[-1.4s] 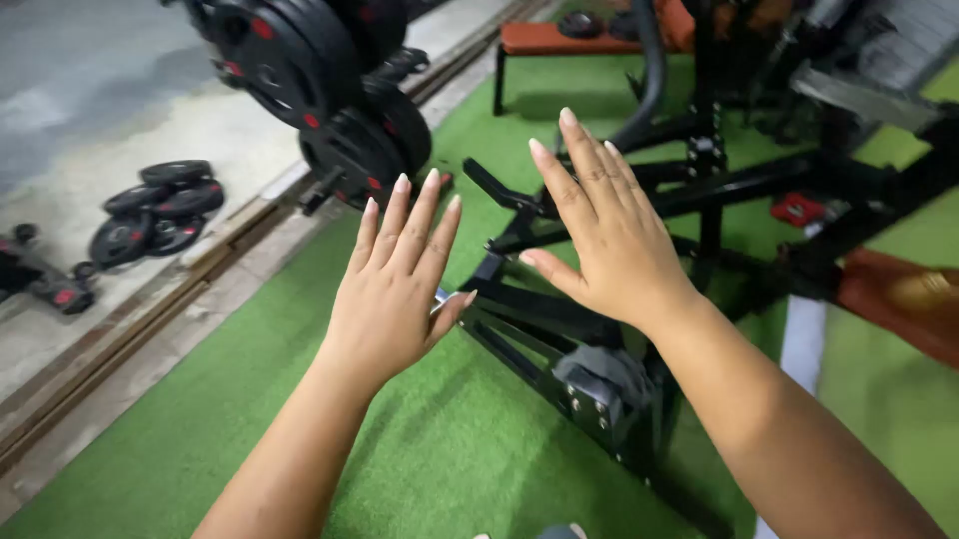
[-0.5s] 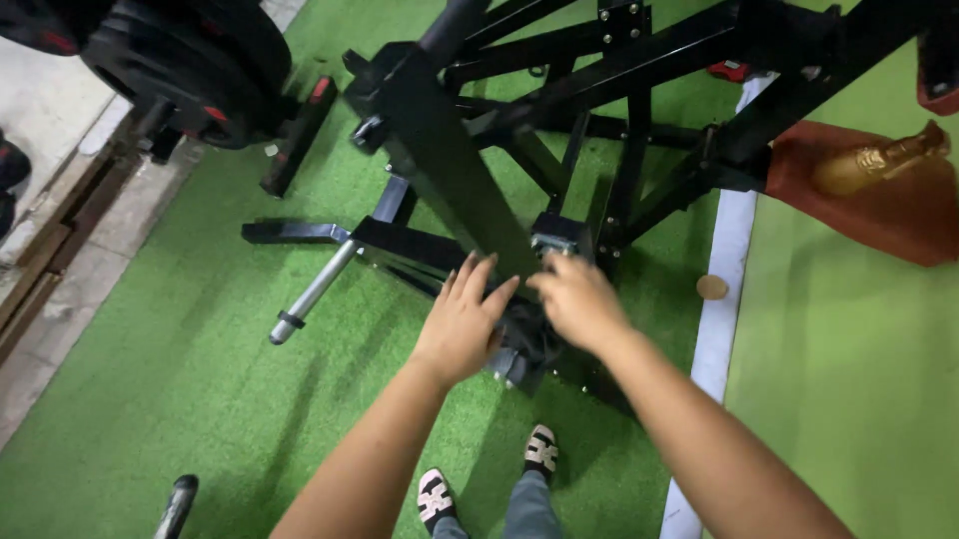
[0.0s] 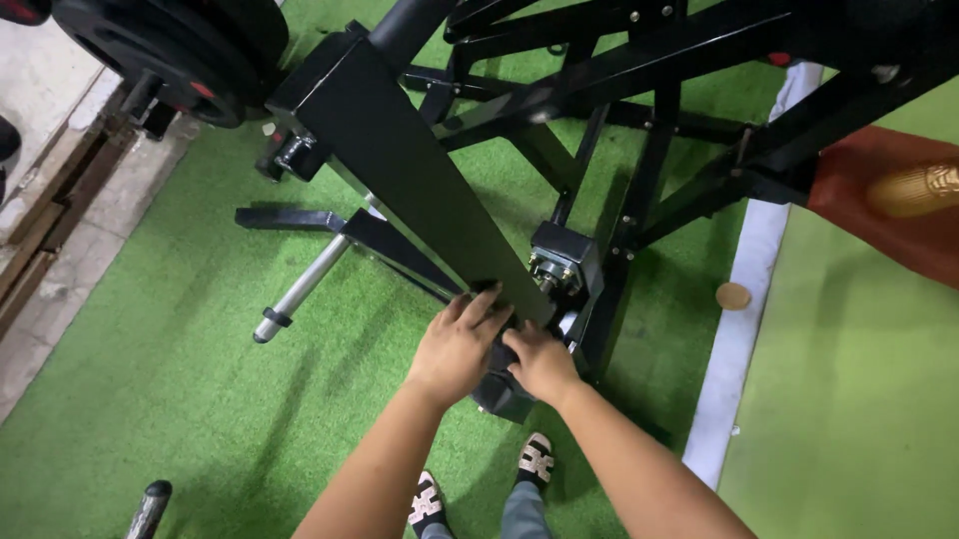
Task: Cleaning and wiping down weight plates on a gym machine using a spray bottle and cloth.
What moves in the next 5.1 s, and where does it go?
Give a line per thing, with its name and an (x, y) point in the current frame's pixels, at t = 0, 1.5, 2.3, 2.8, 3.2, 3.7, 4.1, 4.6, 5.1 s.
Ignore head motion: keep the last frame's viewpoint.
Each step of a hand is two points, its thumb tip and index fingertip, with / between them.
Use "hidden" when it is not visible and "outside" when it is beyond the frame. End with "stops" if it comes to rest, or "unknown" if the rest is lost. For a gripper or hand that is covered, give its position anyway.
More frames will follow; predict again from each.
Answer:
dark gray cloth: (503, 353) outside outside outside outside outside outside outside outside
gold spray bottle: (914, 189) (914, 189) (914, 189) (914, 189) (914, 189) (914, 189) (946, 229) outside outside
left hand: (482, 348)/(507, 307) outside unknown
right hand: (512, 367)/(507, 338) outside outside outside outside outside outside outside outside

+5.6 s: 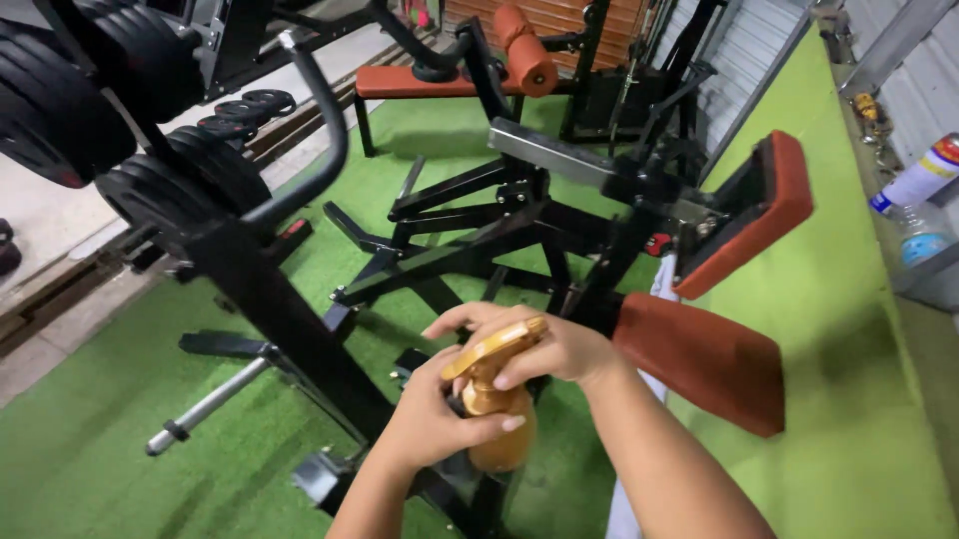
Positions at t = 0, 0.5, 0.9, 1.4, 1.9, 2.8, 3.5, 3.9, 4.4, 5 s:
dark gray cloth: (457, 449) (179, 475) (97, 461) (315, 443) (288, 317) (18, 262) (25, 185) (76, 167) (127, 198) (166, 145)
gold spray bottle: (496, 401) (230, 370) (163, 357) (149, 339) (80, 377) outside outside (2, 148) outside (29, 97)
left hand: (511, 425)/(504, 371) (233, 367)/(229, 342) (163, 349)/(149, 337) (146, 332)/(130, 307) (80, 349)/(68, 334) outside/(0, 281) (10, 173)/(28, 153) (25, 137)/(52, 115) outside/(19, 81) (63, 99)/(72, 81)
right hand: (506, 387)/(463, 375) (282, 353)/(289, 318) (187, 448)/(246, 347) (331, 392)/(326, 374) (328, 280)/(307, 270) (36, 247)/(14, 228) (170, 174)/(179, 171) (95, 185)/(120, 181) (147, 181)/(153, 178) (174, 138)/(189, 133)

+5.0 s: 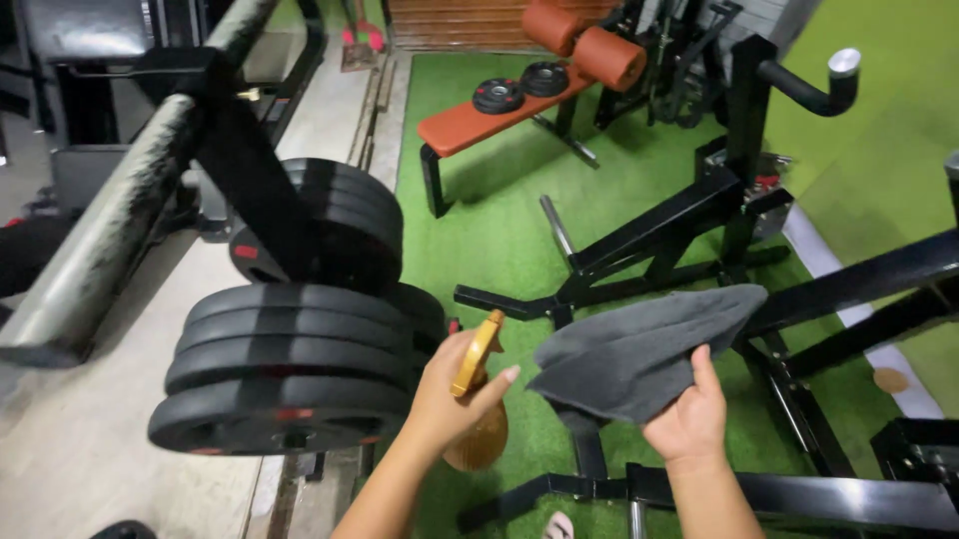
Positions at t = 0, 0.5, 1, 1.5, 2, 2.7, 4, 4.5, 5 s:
dark gray cloth: (637, 356) (690, 274) (654, 216) (581, 182) (531, 111) (442, 46) (231, 94) (177, 130) (199, 156)
gold spray bottle: (478, 404) (547, 298) (560, 238) (494, 173) (443, 119) (392, 89) (295, 125) (261, 101) (274, 100)
left hand: (512, 375)/(495, 338) (565, 276)/(553, 243) (583, 224)/(574, 197) (510, 162)/(503, 132) (455, 108)/(450, 92) (399, 79)/(376, 71) (293, 118)/(268, 128) (250, 101)/(234, 109) (254, 99)/(251, 109)
right hand: (702, 346)/(659, 324) (741, 261)/(701, 251) (690, 204)/(660, 199) (614, 153)/(588, 153) (548, 100)/(526, 103) (454, 33)/(437, 45) (223, 75)/(217, 94) (156, 116)/(169, 135) (184, 145)/(179, 164)

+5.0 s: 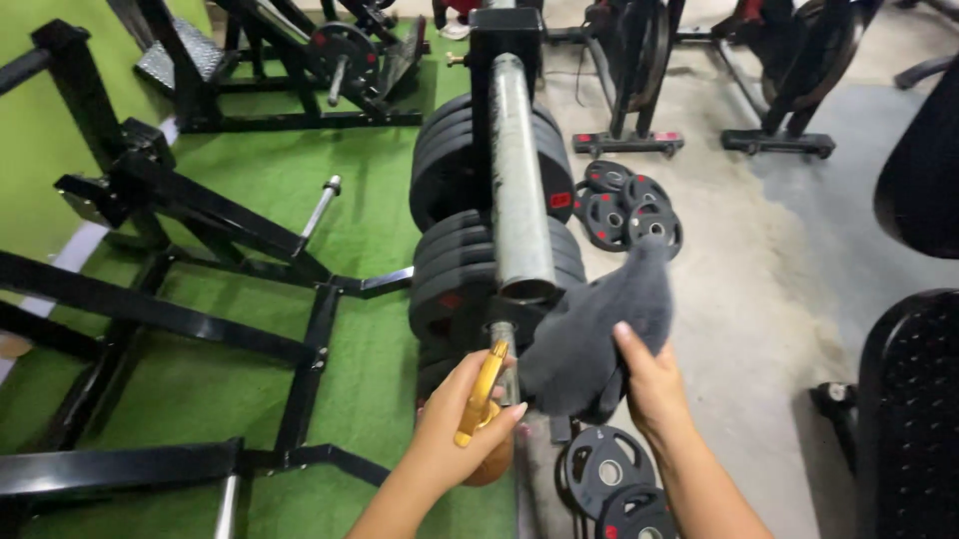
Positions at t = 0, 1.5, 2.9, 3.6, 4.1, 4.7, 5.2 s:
dark gray cloth: (596, 337) (562, 215) (545, 245) (566, 261) (558, 254) (574, 298) (548, 242)
gold spray bottle: (484, 422) (475, 362) hidden (460, 315) (461, 315) (459, 339) (456, 352)
left hand: (520, 411)/(505, 357) (497, 307)/(473, 283) (469, 273)/(461, 247) (469, 296)/(460, 248) (472, 298)/(462, 252) (470, 322)/(461, 270) (469, 327)/(459, 280)
right hand: (616, 330)/(610, 312) (570, 209)/(567, 193) (547, 271)/(552, 240) (556, 239)/(553, 246) (554, 272)/(572, 243) (578, 311)/(585, 270) (511, 274)/(505, 230)

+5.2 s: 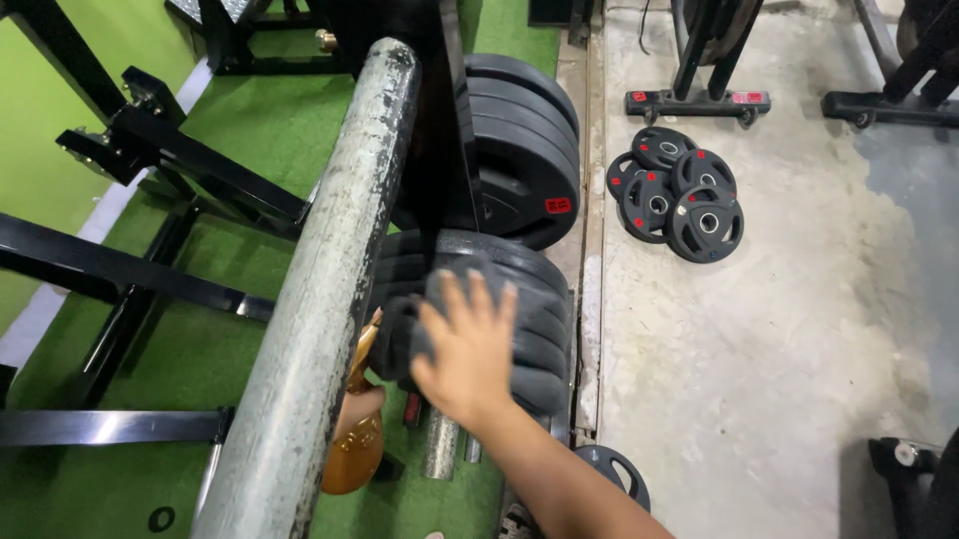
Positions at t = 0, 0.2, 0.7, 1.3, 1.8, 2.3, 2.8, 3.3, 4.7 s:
dark gray cloth: (487, 311) (460, 307) (568, 348) (480, 296) (449, 316) (372, 249) (399, 317) (314, 255) (350, 313)
gold spray bottle: (354, 422) (353, 439) hidden hidden (259, 445) (172, 426) (151, 392) (173, 377) (186, 392)
left hand: (380, 386)/(381, 317) (378, 380)/(381, 320) (350, 367)/(359, 330) (346, 346)/(367, 338) (286, 405)/(279, 367) (200, 395)/(199, 359) (178, 376)/(181, 337) (203, 364)/(218, 327) (215, 379)/(230, 339)
right hand: (425, 352)/(423, 288) (420, 362)/(413, 310) (566, 296)/(534, 307) (422, 310)/(430, 254) (411, 314)/(395, 269) (293, 281)/(304, 256) (329, 304)/(342, 289) (335, 298)/(328, 243) (374, 334)/(351, 310)

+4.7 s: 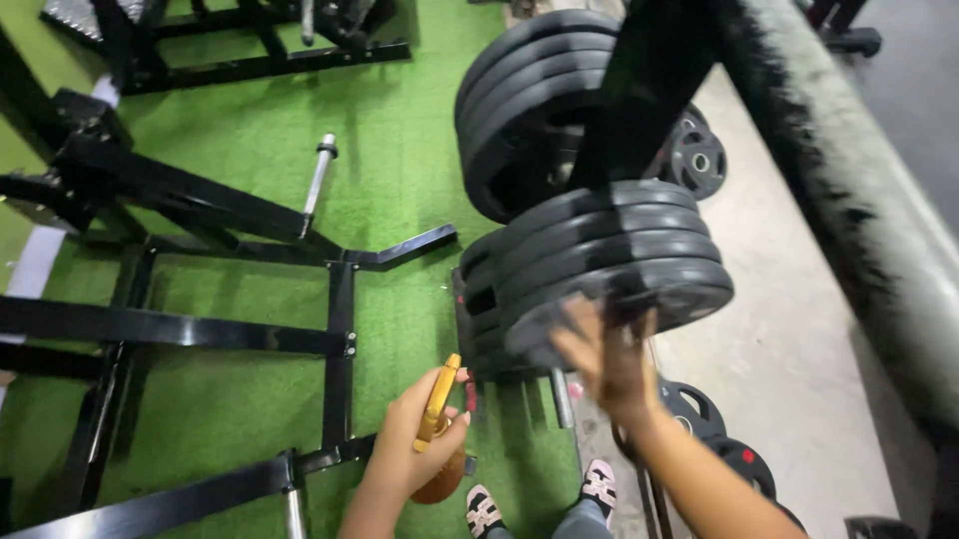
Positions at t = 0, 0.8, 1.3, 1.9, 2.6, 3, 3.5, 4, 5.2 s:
dark gray cloth: (551, 329) (568, 359) (676, 390) (663, 432) (623, 327) (662, 321) (645, 382) (617, 336) (623, 409)
gold spray bottle: (439, 434) (551, 482) (675, 495) outside (581, 475) (597, 446) (592, 419) (578, 438) outside
left hand: (466, 417)/(460, 374) (575, 467)/(579, 420) (675, 508)/(664, 449) outside/(597, 459) (592, 462)/(597, 419) (608, 449)/(609, 408) (602, 424)/(603, 390) (587, 425)/(575, 361) outside/(547, 492)
right hand: (579, 346)/(559, 326) (611, 377)/(592, 330) (691, 406)/(679, 366) (655, 395)/(646, 369) (617, 359)/(618, 317) (655, 312)/(617, 313) (662, 337)/(634, 326) (588, 369)/(581, 320) (628, 417)/(634, 365)

